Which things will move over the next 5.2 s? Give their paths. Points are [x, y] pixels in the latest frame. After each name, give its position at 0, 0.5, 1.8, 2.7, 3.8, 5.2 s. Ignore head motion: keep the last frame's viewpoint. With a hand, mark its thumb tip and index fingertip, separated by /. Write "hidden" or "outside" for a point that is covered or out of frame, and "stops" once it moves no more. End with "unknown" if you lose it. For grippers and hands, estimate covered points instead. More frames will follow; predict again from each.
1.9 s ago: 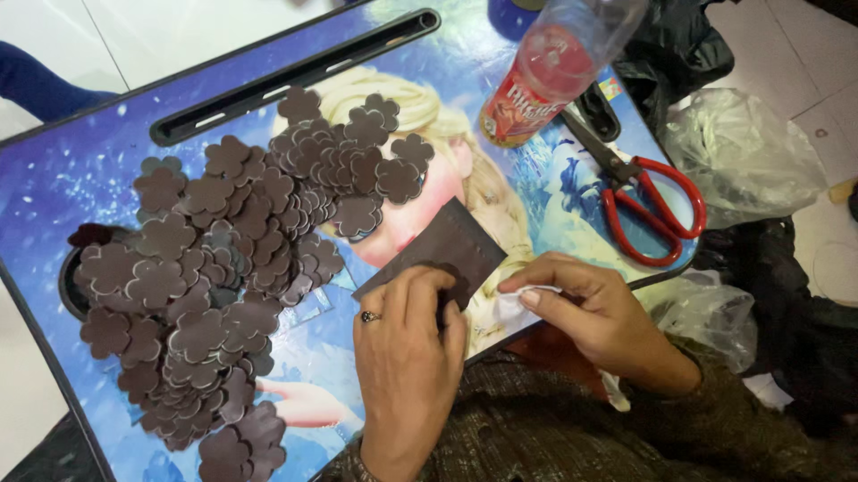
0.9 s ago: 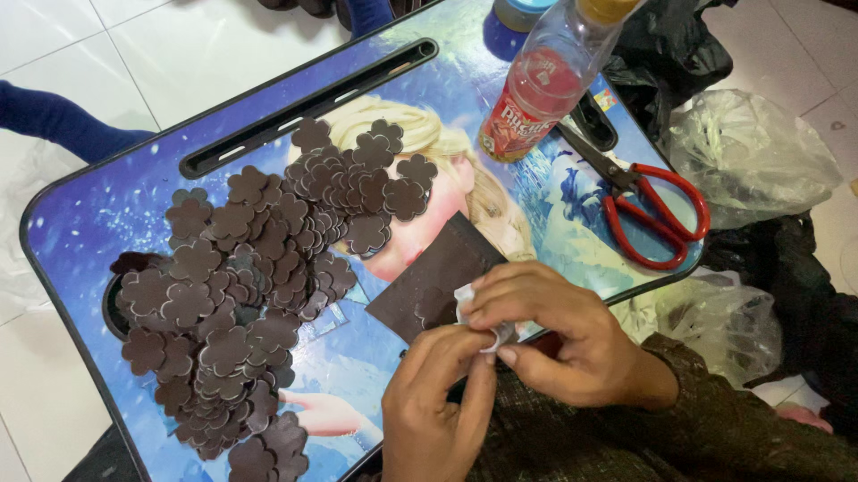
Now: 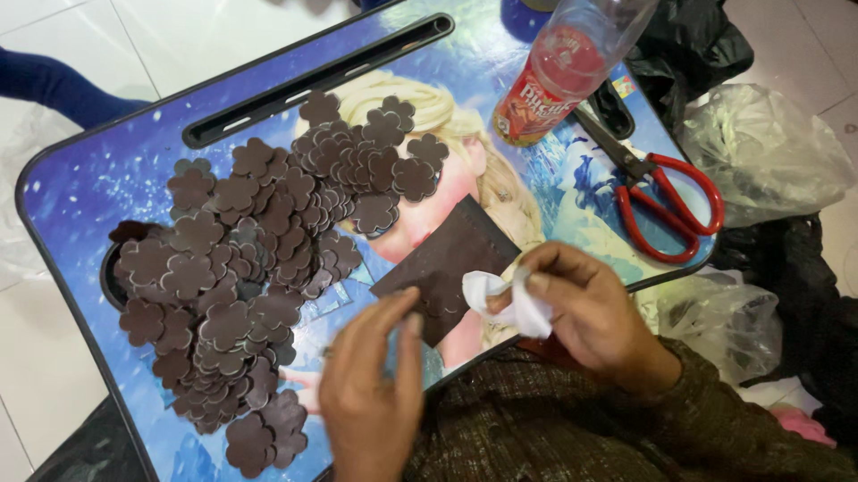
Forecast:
small white cloth: [507, 297] [542, 286] [492, 265] [468, 268] [482, 292] [478, 298]
brown leather flower cutout: [437, 303] [435, 292] [439, 285] [446, 285] [451, 295] [450, 295]
left hand: [418, 324]/[407, 297] [443, 315]/[433, 285] [463, 307]/[442, 275] [432, 301]/[424, 272] stops
right hand: [533, 281]/[519, 278] [539, 264]/[527, 263] [509, 281]/[500, 261] [483, 286]/[474, 266] [498, 312]/[483, 294] [492, 318]/[483, 303]

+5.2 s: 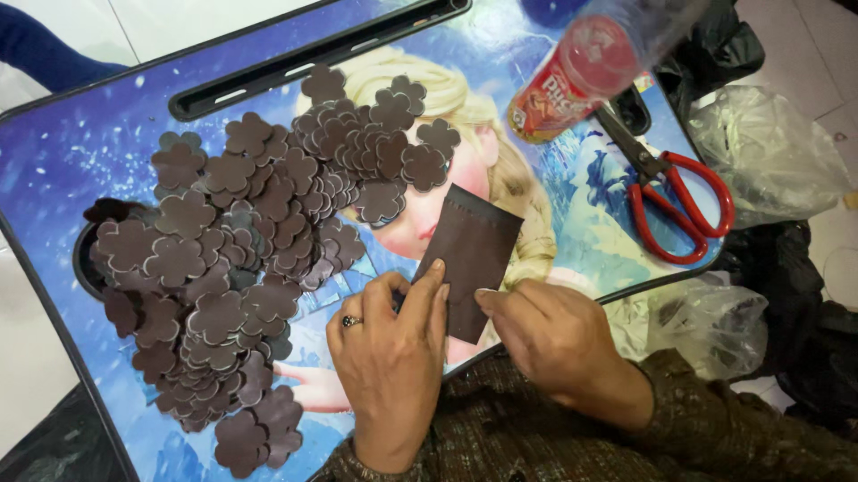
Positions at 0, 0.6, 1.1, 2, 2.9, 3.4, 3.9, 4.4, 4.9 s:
small white cloth: [480, 293] [466, 267] [518, 253] [518, 244] [719, 49] [769, 6] outside [704, 92] [686, 136]
plastic bottle with red label and yellow cap: [593, 60] [593, 60] [593, 60] [593, 60] [593, 60] [589, 48] [583, 59] [614, 105] [602, 131]
brown leather flower cutout: [454, 289] [448, 286] [446, 282] [234, 420] hidden hidden hidden hidden hidden
brown leather flower cutout: [424, 166] [424, 166] [424, 166] [424, 166] [424, 166] [424, 166] [424, 166] [416, 159] [456, 219]
left hand: [439, 294]/[432, 263] [437, 296]/[431, 266] [439, 294]/[431, 253] [253, 426]/[249, 415] unknown
right hand: [493, 314]/[485, 299] [483, 287]/[470, 268] [525, 264]/[519, 248] [526, 258]/[522, 240] [729, 74]/[751, 43] outside [680, 2]/outside outside/[758, 7] [760, 32]/[742, 43]

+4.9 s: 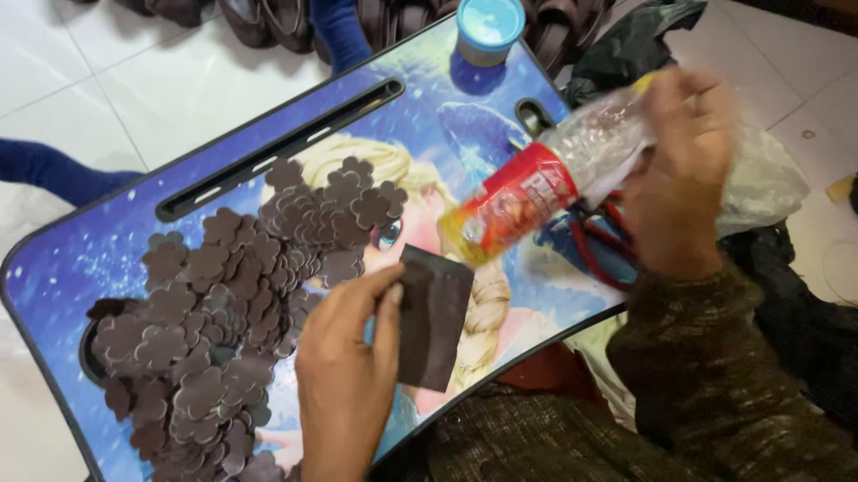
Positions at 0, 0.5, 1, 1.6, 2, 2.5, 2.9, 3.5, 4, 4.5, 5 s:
small white cloth: [619, 174] [563, 149] [426, 289] [446, 311] [440, 307] [433, 301] [427, 297] hidden hidden hidden hidden
plastic bottle with red label and yellow cap: [552, 174] [505, 152] [503, 159] stops
brown leather flower cutout: [413, 278] [413, 317] [414, 309] [418, 314] stops
left hand: [396, 296]/[393, 276] [399, 334]/[386, 307] [423, 331]/[405, 311] [425, 331]/[407, 310] [421, 335]/[407, 314] [419, 337]/[408, 312] [418, 337]/[408, 312] [413, 337]/[407, 307] stops
right hand: [658, 82]/[647, 91] [601, 106]/[597, 87] [437, 301]/[425, 280] [469, 330]/[448, 305] [448, 326]/[432, 307] [456, 339]/[436, 317] [450, 312]/[438, 299] [458, 349]/[437, 328] [447, 351]/[428, 333] [459, 341]/[440, 322] [460, 331]/[446, 314]

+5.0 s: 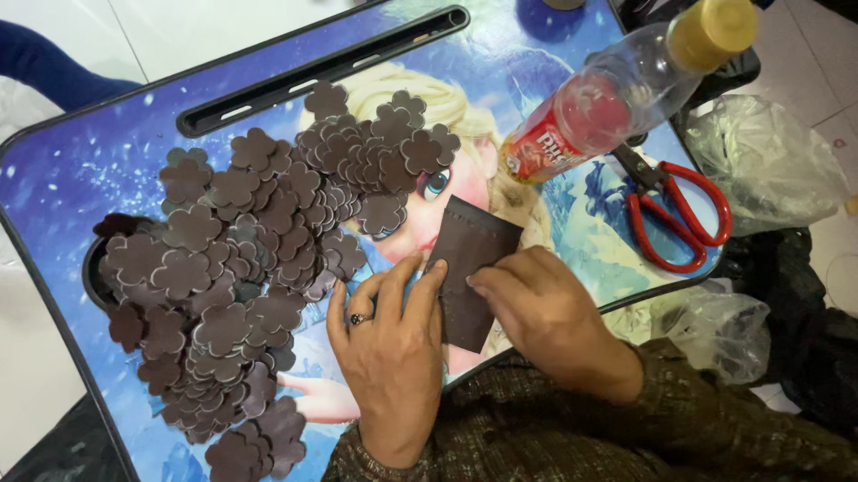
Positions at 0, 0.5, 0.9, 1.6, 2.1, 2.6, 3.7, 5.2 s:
small white cloth: hidden [484, 263] [497, 250] [476, 258] [478, 257] hidden hidden hidden
brown leather flower cutout: [450, 274] [450, 272] [452, 272] [444, 278] [444, 293] stops
left hand: [434, 299]/[435, 265] [434, 296]/[446, 240] [435, 293]/[442, 233] [446, 290]/[430, 269] [456, 301]/[427, 286] [434, 312]/[420, 288] stops
right hand: [486, 297]/[476, 277] [496, 275]/[491, 260] [510, 258]/[509, 248] [486, 268]/[486, 256] [488, 268]/[488, 257] [453, 288]/[446, 271] [477, 289]/[465, 273] [486, 317]/[472, 298]

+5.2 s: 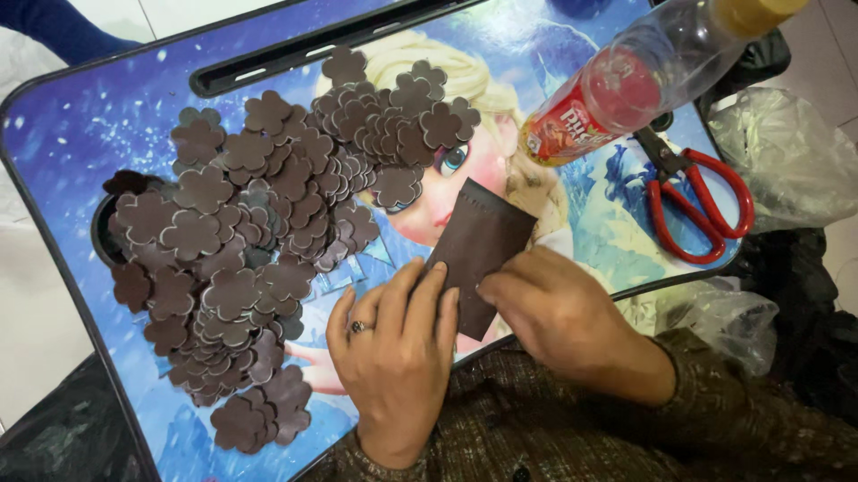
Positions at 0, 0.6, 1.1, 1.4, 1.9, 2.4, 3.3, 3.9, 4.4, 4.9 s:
brown rectangular leather piece: [473, 257] [473, 257] [473, 257] [473, 257] [473, 257] [473, 257] [456, 257] [462, 242] stops
small white cloth: hidden hidden hidden [504, 237] [767, 24] [742, 48] outside [649, 241] hidden hidden
plastic bottle with red label and yellow cap: [630, 83] [630, 83] [630, 83] [630, 83] [630, 83] [632, 70] [687, 49] [633, 33] stops
brown leather flower cutout: [454, 278] [454, 279] [454, 279] [453, 282] [440, 275] [436, 278] [450, 288] [463, 277] [461, 287] [465, 280]
left hand: [448, 292]/[435, 270] [447, 289]/[434, 289] [446, 290]/[434, 287] [447, 292]/[435, 278] [451, 288]/[437, 273] [437, 292]/[427, 284] [435, 321]/[428, 302] [460, 319]/[453, 292] [464, 312]/[452, 296] [478, 313]/[460, 292]
right hand: [495, 302]/[483, 281] [476, 266]/[462, 248] [475, 269]/[468, 252] [522, 242]/[523, 229] [786, 28]/[798, 10] [702, 52]/outside [818, 33]/outside [592, 209]/[585, 198] [482, 302]/[454, 267] [492, 289]/[468, 255]

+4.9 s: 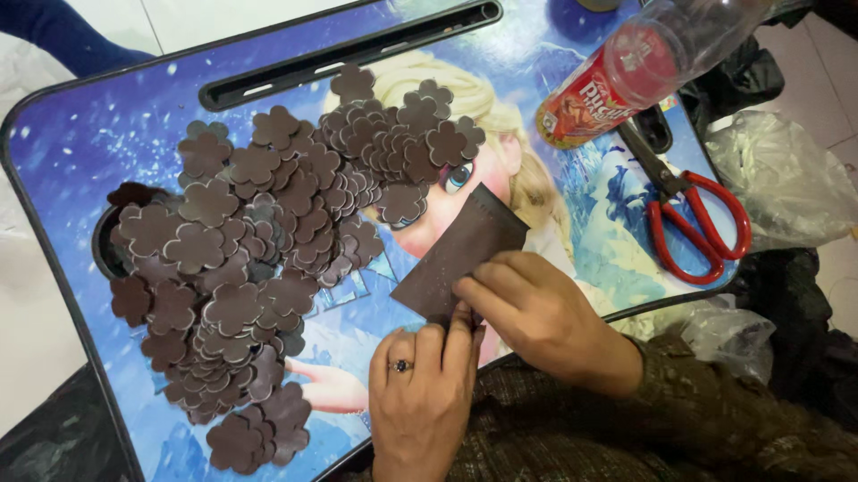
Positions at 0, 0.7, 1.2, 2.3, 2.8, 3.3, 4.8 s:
small white cloth: hidden [483, 271] [482, 278] [514, 277] [505, 275] hidden hidden
brown leather flower cutout: [463, 296] [466, 291] [465, 293] [450, 269] [437, 280] stops
left hand: [475, 329]/[457, 307] [477, 334]/[457, 299] [478, 332]/[458, 299] [465, 299]/[460, 274] [427, 303]/[405, 271] [434, 301]/[421, 272] [433, 300]/[422, 269]
right hand: [490, 305]/[466, 271] [508, 290]/[490, 267] [505, 297]/[496, 278] [528, 292]/[519, 282] [516, 288]/[506, 275] [467, 291]/[453, 264] [479, 309]/[466, 290]

